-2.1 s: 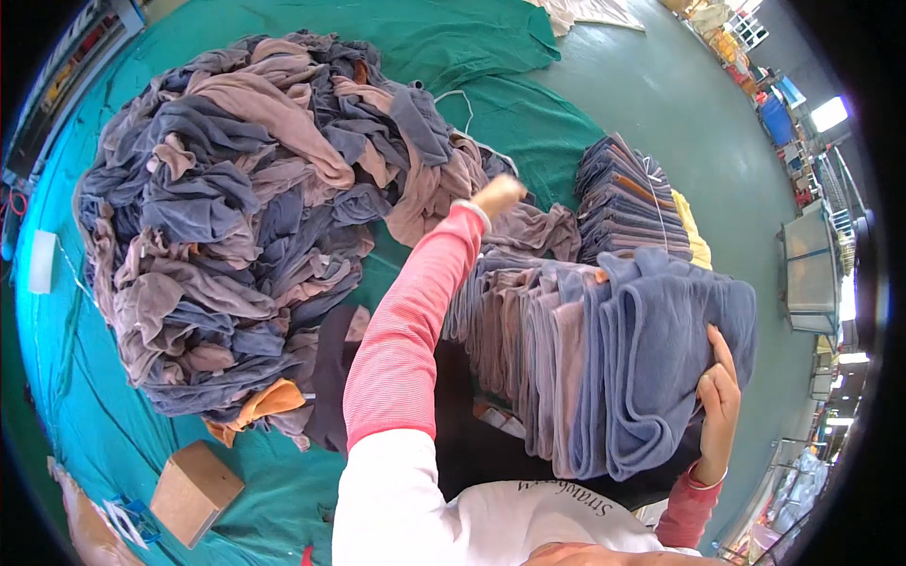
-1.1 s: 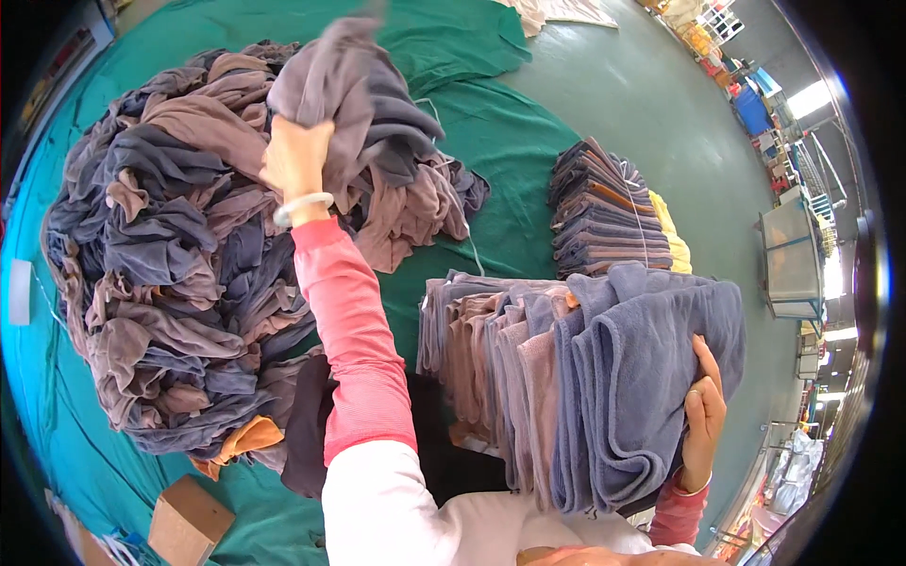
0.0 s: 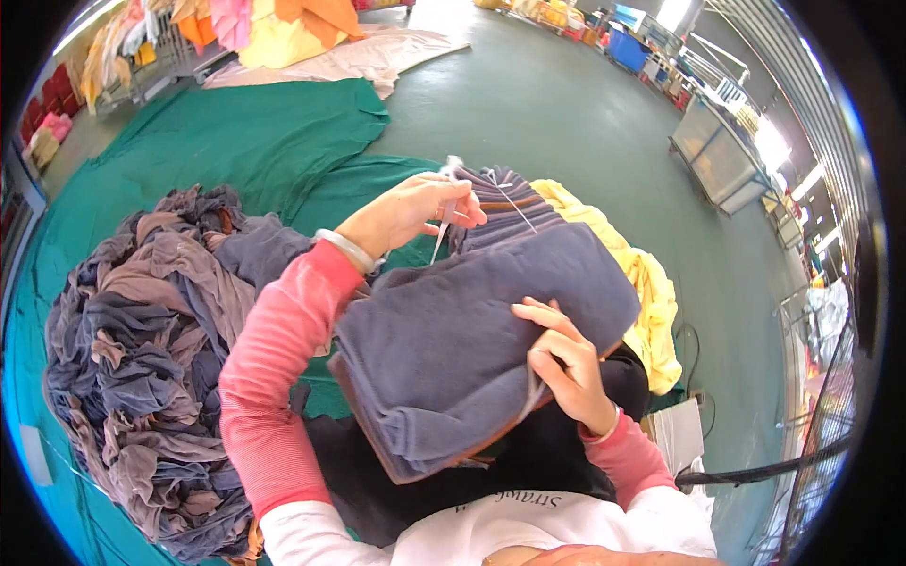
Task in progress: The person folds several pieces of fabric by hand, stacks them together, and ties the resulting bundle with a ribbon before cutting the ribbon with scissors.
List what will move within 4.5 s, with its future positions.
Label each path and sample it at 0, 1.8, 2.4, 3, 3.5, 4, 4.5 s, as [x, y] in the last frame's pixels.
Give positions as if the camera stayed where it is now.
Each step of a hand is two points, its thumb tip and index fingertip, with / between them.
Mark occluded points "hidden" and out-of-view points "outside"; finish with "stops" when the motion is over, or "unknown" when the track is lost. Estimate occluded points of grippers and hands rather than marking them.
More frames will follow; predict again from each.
stack of folded towels: [474, 347] [506, 341] stops
white ribbon: [446, 212] [525, 292] [544, 340] [564, 304] [542, 317] [541, 316] [502, 352]
left hand: [475, 180]/[476, 209] [567, 366]/[548, 353] [554, 363]/[536, 350] [546, 379]/[544, 367] [548, 343]/[528, 340] [536, 347]/[529, 348] [527, 346]/[538, 345]

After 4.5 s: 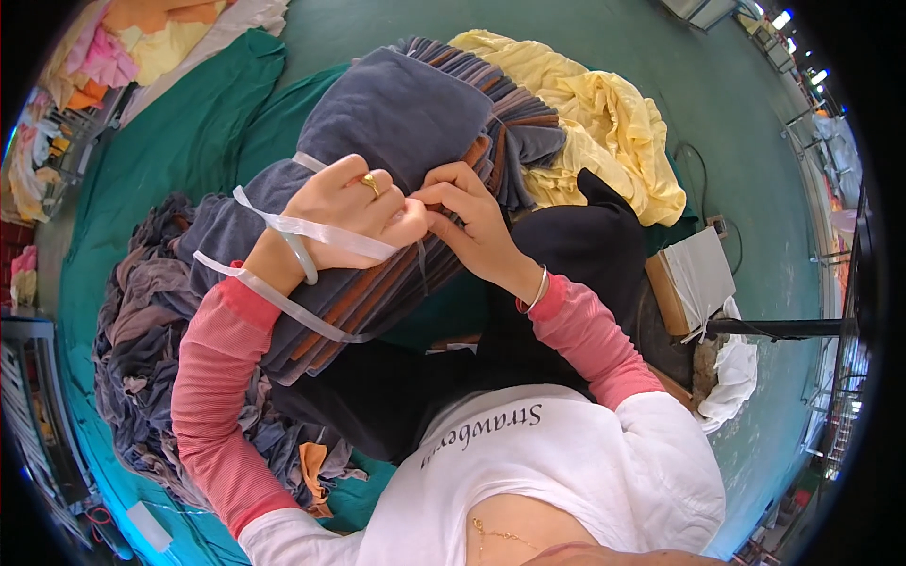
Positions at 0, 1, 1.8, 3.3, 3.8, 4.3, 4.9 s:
white ribbon: [354, 241] [364, 216] [415, 205] [372, 174] [373, 169] [409, 220] [391, 206]
left hand: [389, 220]/[394, 216] [355, 204]/[339, 207] [446, 247]/[430, 252] [417, 207]/[394, 229] [420, 199]/[402, 223] [418, 186]/[403, 205] [421, 237]/[422, 226]
right hand: [426, 214]/[414, 201] [442, 264]/[446, 277] [465, 270]/[475, 271] [419, 279]/[420, 294] [443, 254]/[449, 242] [462, 246]/[465, 258] [431, 208]/[439, 188]

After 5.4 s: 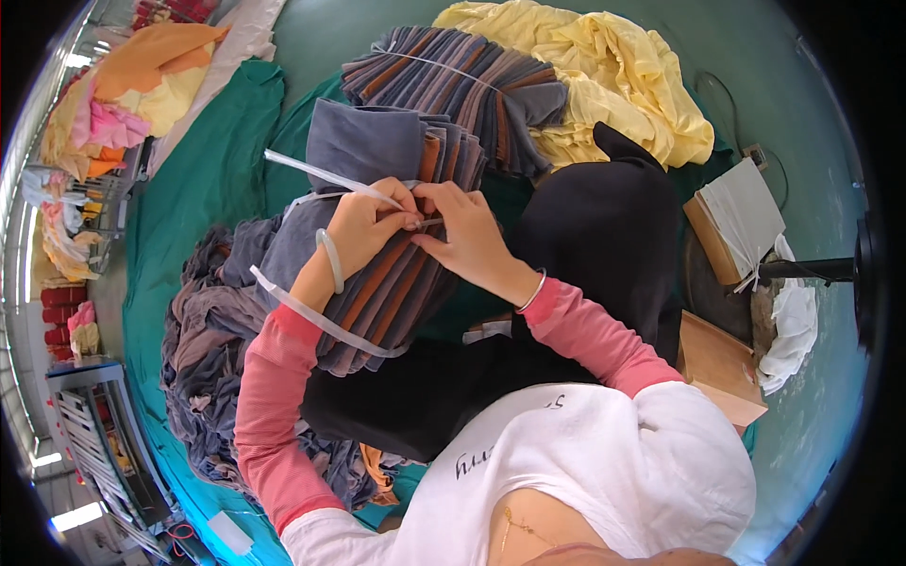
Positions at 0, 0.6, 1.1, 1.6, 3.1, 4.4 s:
white ribbon: [389, 201] [386, 189] [391, 185] [399, 201] [368, 310] [411, 303]
black scissors: hidden hidden hidden hidden [661, 243] [579, 209]
left hand: [412, 219]/[410, 215] [407, 212]/[399, 200] [410, 236]/[401, 227] [386, 262]/[381, 263] [414, 266]/[383, 268] [382, 359]/[406, 375]
right hand: [420, 230]/[422, 198] [426, 225]/[423, 221] [418, 213]/[412, 229] [455, 217]/[466, 222] [663, 214]/[667, 208] [631, 194]/[584, 253]

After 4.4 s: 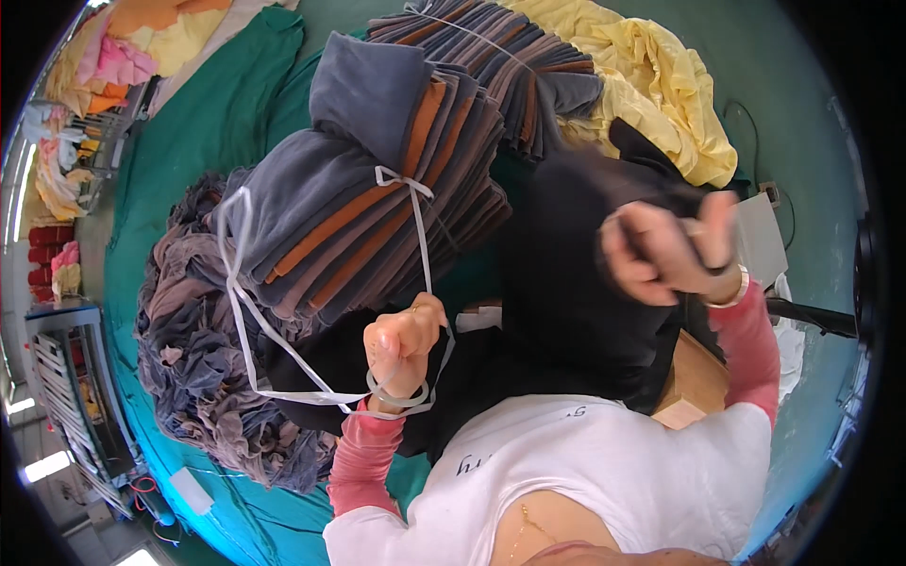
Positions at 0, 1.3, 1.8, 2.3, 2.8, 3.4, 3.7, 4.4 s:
stack of folded towels: [371, 191] [371, 191] [373, 188] [351, 177] [348, 179] [362, 159] [351, 184] [436, 42]
white ribbon: [422, 276] [286, 407] [261, 340] [242, 308] [251, 307] [335, 265] [411, 313] [418, 166]
black scissors: [623, 205] [502, 257] [695, 192] hidden hidden hidden hidden hidden
left hand: [383, 337]/[403, 356] [376, 432]/[362, 428] [287, 233]/[266, 205] [266, 205]/[257, 187] [265, 199]/[257, 185] [361, 272]/[381, 275] [379, 285]/[395, 283] [445, 132]/[480, 137]
right hand: [681, 201]/[619, 253] [518, 265]/[532, 285] [706, 194]/[693, 203] [616, 220]/[623, 213] [452, 184]/[457, 179] [397, 246]/[402, 227] [372, 265]/[383, 250] [452, 18]/[459, 2]

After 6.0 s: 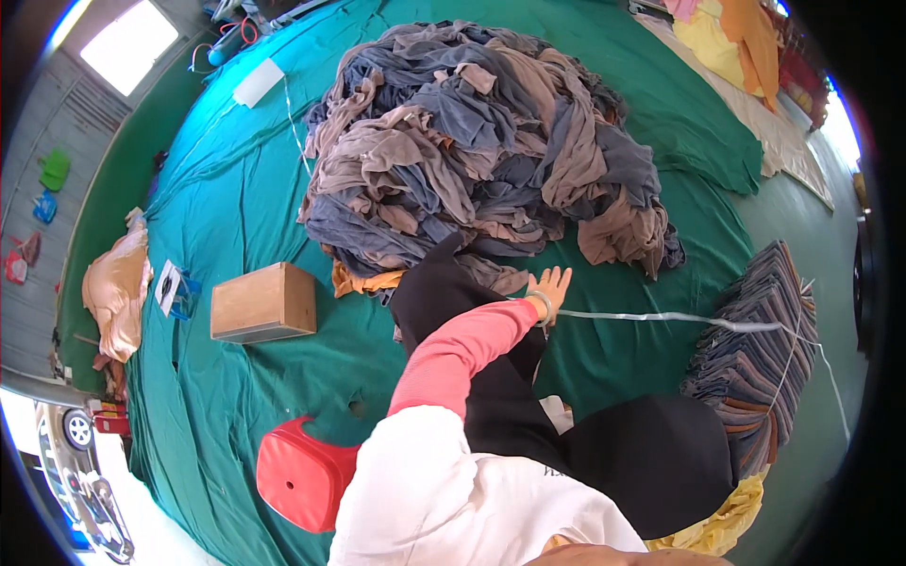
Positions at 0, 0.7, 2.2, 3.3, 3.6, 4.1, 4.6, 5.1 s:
white ribbon: [679, 318] [645, 290] [606, 288] [634, 334] [634, 302] [623, 329] stops
gray-mauve towel with logo: hidden hidden hidden hidden hidden [490, 242] [498, 208] [542, 174]
left hand: [551, 327]/[567, 270] [529, 336]/[529, 319] [532, 333]/[527, 336] [607, 434]/[588, 441] [576, 451]/[561, 453] [512, 255]/[515, 245] [513, 208]/[515, 207] [553, 116]/[565, 113]

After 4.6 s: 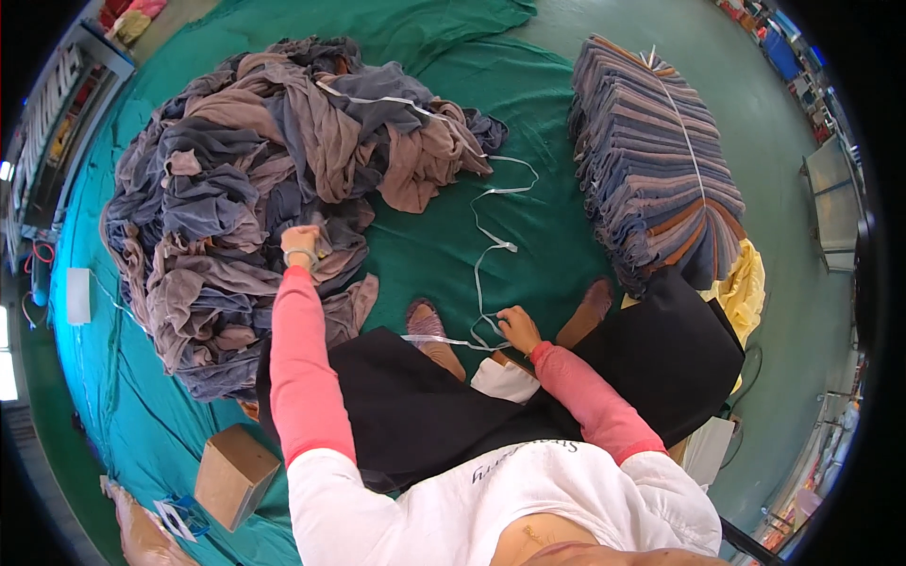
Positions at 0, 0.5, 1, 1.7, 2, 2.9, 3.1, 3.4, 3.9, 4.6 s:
gray-mauve towel with logo: [304, 243] [265, 238] [168, 215] [517, 284] [583, 258] [544, 224] [530, 235] [506, 282] [513, 265] [513, 265]
gray towel: hidden hidden hidden hidden hidden hidden hidden [328, 241] [328, 241] [272, 250]
left hand: [315, 232]/[316, 229] [216, 183]/[226, 165] unknown
right hand: [502, 323]/[500, 317] [487, 275]/[481, 269] [368, 288]/[362, 217] [606, 190]/[567, 199] [653, 249]/[637, 214] [661, 206]/[647, 204] [627, 246]/[619, 253] [577, 294]/[575, 306] [547, 275]/[542, 272] [428, 266]/[431, 212]

